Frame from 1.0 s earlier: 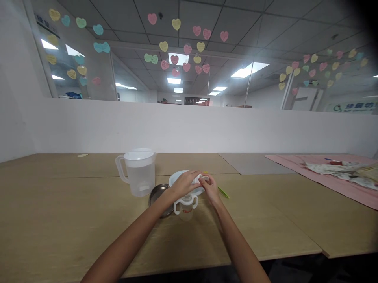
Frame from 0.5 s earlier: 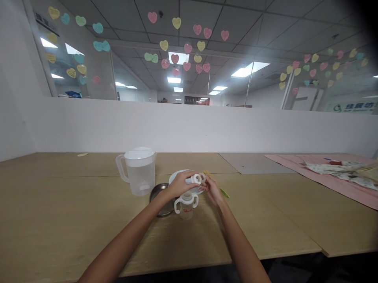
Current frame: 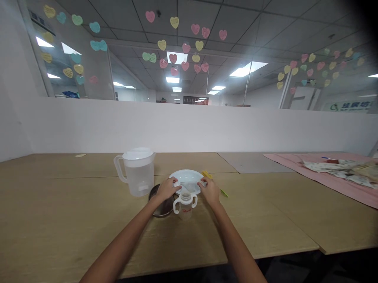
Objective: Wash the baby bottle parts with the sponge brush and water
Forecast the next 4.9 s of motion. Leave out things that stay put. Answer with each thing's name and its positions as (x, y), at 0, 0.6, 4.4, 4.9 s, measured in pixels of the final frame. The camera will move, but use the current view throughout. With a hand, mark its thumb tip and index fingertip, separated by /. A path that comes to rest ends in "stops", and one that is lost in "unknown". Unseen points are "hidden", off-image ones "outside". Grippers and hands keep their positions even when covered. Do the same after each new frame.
translucent plastic pitcher: (139, 172) (139, 169) (162, 176) (164, 178)
clear silicone nipple: (200, 185) (192, 186) hidden hidden
left hand: (181, 185)/(178, 179) (156, 178)/(152, 170) (156, 190)/(144, 172) (158, 191)/(148, 172)
right hand: (200, 181)/(202, 179) (207, 178)/(204, 179) (212, 182)/(210, 179) (212, 181)/(210, 179)

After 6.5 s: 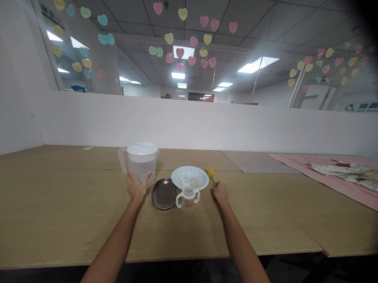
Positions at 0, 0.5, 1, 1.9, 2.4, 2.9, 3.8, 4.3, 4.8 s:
yellow sponge brush with green handle: (213, 179) (216, 175) (216, 171) (205, 168) (193, 180) (195, 179) (192, 184) (192, 182) (194, 181)
bottle straw with disc and weighted ball: hidden hidden (191, 181) (179, 177) (175, 176) (176, 176) (171, 172) (172, 172) (168, 170)
right hand: (217, 188)/(215, 186) (218, 186)/(217, 182) (220, 183)/(219, 178) (213, 180)/(211, 174) (206, 186)/(201, 183) (207, 186)/(203, 183) (206, 185)/(204, 188) (205, 184)/(203, 186) (207, 183)/(206, 186)

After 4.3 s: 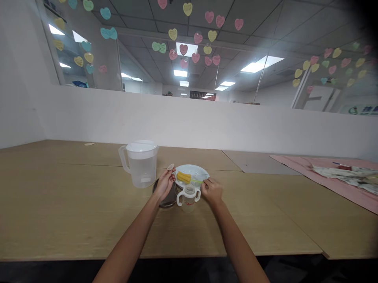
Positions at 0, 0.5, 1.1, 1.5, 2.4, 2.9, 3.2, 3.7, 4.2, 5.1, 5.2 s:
yellow sponge brush with green handle: (193, 181) (194, 180) (205, 168) (209, 164) (216, 174) (203, 176) (199, 177) (199, 178) (201, 177) (203, 175) (205, 173)
bottle straw with disc and weighted ball: (172, 170) (168, 168) (164, 175) (167, 180) (158, 190) stops
clear plastic bottle cap: hidden hidden hidden hidden (191, 176) (179, 175) (185, 175) (183, 178) (184, 176) (180, 175) (180, 175)
left hand: (173, 170)/(174, 168) (169, 168)/(169, 167) (164, 173)/(165, 174) (166, 177)/(166, 177) (193, 181)/(196, 174) (184, 177)/(180, 167) (187, 181)/(186, 170) (181, 176)/(181, 174) (183, 180)/(185, 174) (180, 177)/(181, 171) (180, 177)/(181, 171)
right hand: (205, 183)/(203, 184) (208, 182)/(206, 185) (213, 178)/(213, 172) (216, 175)/(216, 172) (225, 174)/(225, 182) (217, 172)/(216, 177) (211, 173)/(209, 175) (209, 174)/(207, 177) (213, 172)/(210, 176) (217, 171)/(213, 175) (218, 171)/(215, 174)

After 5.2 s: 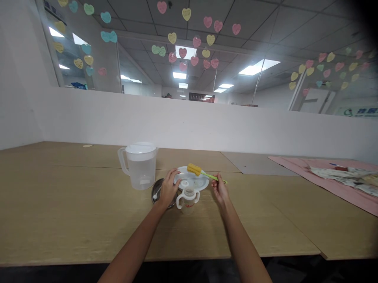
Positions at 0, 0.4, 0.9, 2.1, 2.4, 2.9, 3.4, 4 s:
clear silicone nipple: hidden hidden hidden hidden hidden hidden (194, 181) (179, 177)
clear plastic bottle cap: (180, 177) (183, 179) (178, 177) (183, 179) (167, 175) (168, 184) (166, 186) hidden
left hand: (180, 179)/(180, 173) (184, 183)/(185, 176) (179, 177)/(178, 171) (183, 182)/(183, 174) (168, 176)/(168, 169) (169, 183)/(169, 178) (195, 183)/(197, 183) (180, 177)/(182, 174)
right hand: (218, 172)/(214, 176) (215, 172)/(212, 176) (212, 174)/(208, 177) (216, 172)/(213, 176) (218, 172)/(215, 175) (222, 172)/(216, 176) (227, 173)/(221, 177) (219, 172)/(217, 177)

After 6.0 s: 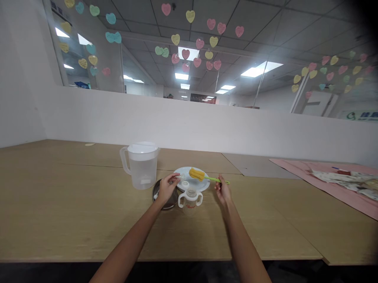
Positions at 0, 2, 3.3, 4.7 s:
yellow sponge brush with green handle: (207, 178) (203, 179) (200, 183) (206, 182)
clear silicone nipple: (180, 178) (174, 182) (180, 184) (178, 187)
left hand: (180, 179)/(179, 175) (171, 181)/(174, 180) (181, 184)/(182, 182) (183, 187)/(184, 183)
right hand: (218, 174)/(217, 179) (216, 174)/(212, 179) (210, 176)/(207, 181) (217, 175)/(211, 181)

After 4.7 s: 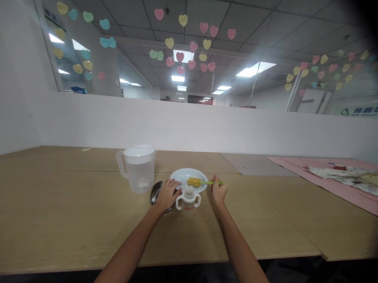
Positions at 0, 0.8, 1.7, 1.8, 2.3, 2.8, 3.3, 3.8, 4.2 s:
white bottle collar ring: hidden hidden (185, 180) (185, 180) (185, 182) (186, 183) (167, 179) (170, 191) (170, 195)
right hand: (215, 175)/(210, 182) (215, 175)/(210, 181) (216, 173)/(212, 180) (217, 173)/(213, 180) (211, 175)/(207, 180) (210, 175)/(207, 180) (221, 174)/(217, 180) stops

